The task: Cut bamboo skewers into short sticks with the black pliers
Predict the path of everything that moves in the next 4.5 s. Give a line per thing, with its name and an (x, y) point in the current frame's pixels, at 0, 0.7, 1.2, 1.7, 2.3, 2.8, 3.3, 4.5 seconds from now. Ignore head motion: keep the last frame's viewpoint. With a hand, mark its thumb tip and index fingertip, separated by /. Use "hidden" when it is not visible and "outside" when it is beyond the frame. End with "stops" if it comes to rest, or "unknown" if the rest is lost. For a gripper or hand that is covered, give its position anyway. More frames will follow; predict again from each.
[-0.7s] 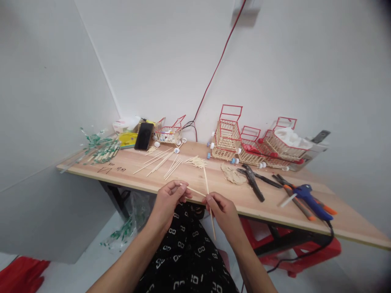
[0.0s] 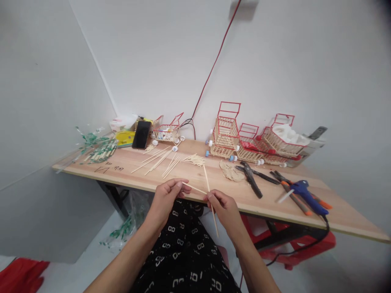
long bamboo skewer: (211, 201) (225, 167) (227, 155) (211, 150) (202, 164) (197, 166) hidden (199, 169)
short bamboo stick: (195, 188) (212, 168) (217, 158) (195, 140) hidden hidden hidden (194, 162)
left hand: (184, 182)/(187, 182) (202, 174)/(204, 180) (215, 167)/(216, 165) (199, 140)/(197, 143) (169, 133)/(169, 134) (170, 134)/(170, 135) (172, 132)/(171, 134) (199, 165)/(198, 165)
right hand: (207, 193)/(204, 203) (221, 166)/(219, 171) (218, 158)/(217, 164) (207, 151)/(201, 158) (198, 163)/(195, 172) (196, 168)/(194, 176) (201, 161)/(198, 170) (204, 175)/(197, 180)

